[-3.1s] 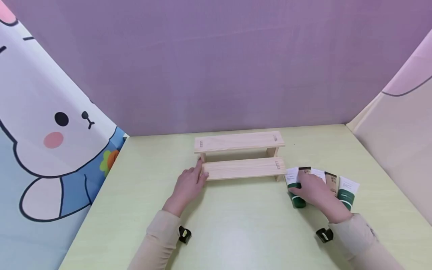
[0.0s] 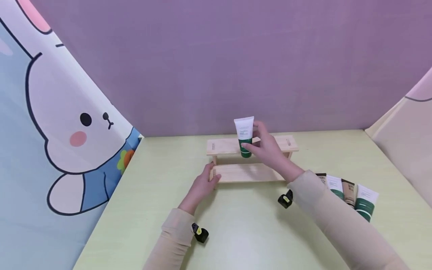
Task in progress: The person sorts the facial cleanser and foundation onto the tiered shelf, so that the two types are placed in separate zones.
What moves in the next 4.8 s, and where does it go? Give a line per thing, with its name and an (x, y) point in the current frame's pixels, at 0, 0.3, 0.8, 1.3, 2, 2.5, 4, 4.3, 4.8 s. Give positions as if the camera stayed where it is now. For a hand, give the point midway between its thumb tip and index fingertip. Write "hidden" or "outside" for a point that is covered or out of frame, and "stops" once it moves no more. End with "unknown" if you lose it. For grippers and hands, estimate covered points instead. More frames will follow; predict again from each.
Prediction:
white and green cleanser tube: (245, 137) (232, 133) (229, 131) stops
white and green cleanser tube: (335, 188) (335, 188) (335, 188) (335, 188) (335, 188) (334, 186) (332, 184) (333, 180) (329, 168)
right hand: (244, 135) (232, 132) (232, 135) (267, 149) (324, 181) (332, 185) (330, 187) (330, 182) (327, 167)

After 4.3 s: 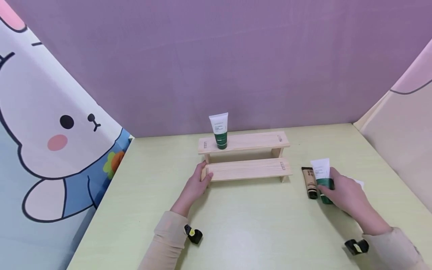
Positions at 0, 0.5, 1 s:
white and green cleanser tube: (323, 180) (318, 169) (305, 155)
right hand: (323, 181) (319, 166) (306, 152)

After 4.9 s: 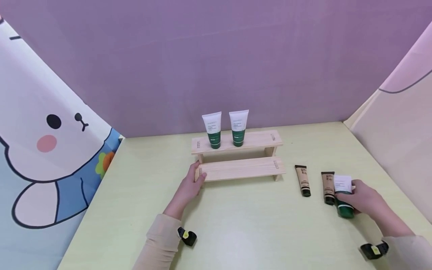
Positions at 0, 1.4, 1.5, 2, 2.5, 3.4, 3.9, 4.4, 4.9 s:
white and green cleanser tube: (344, 196) (306, 157) (302, 155) (284, 139) (264, 126) stops
right hand: (343, 191) (306, 152) (302, 149) (284, 134) (266, 123) (275, 139) (298, 166) (303, 173) (303, 177)

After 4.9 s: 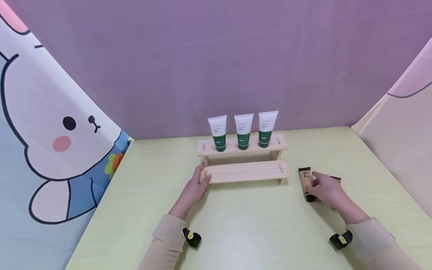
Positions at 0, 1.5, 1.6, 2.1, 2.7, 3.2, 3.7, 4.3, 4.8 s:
beige foundation tube with black cap: (307, 184) (272, 167) (266, 166) (242, 159) (232, 163) stops
beige foundation tube with black cap: (336, 181) (336, 181) (336, 181) (336, 181) (336, 181) (336, 181) (336, 181) (336, 181) (338, 192)
right hand: (309, 181) (272, 167) (266, 165) (241, 158) (232, 162) (242, 164) (286, 172) (332, 183) (335, 193)

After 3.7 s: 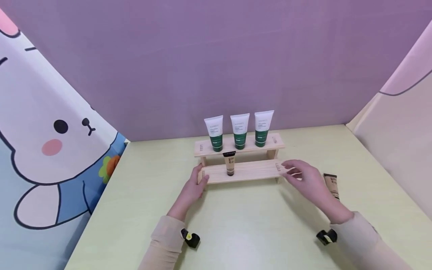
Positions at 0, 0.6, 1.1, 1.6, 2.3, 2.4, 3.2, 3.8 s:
beige foundation tube with black cap: (332, 187) (332, 187) (331, 189) (328, 187) (310, 176) (307, 174) (280, 164) (257, 159)
right hand: (282, 170) (328, 180) (331, 190) (328, 182) (310, 174) (308, 172) (280, 163) (255, 158)

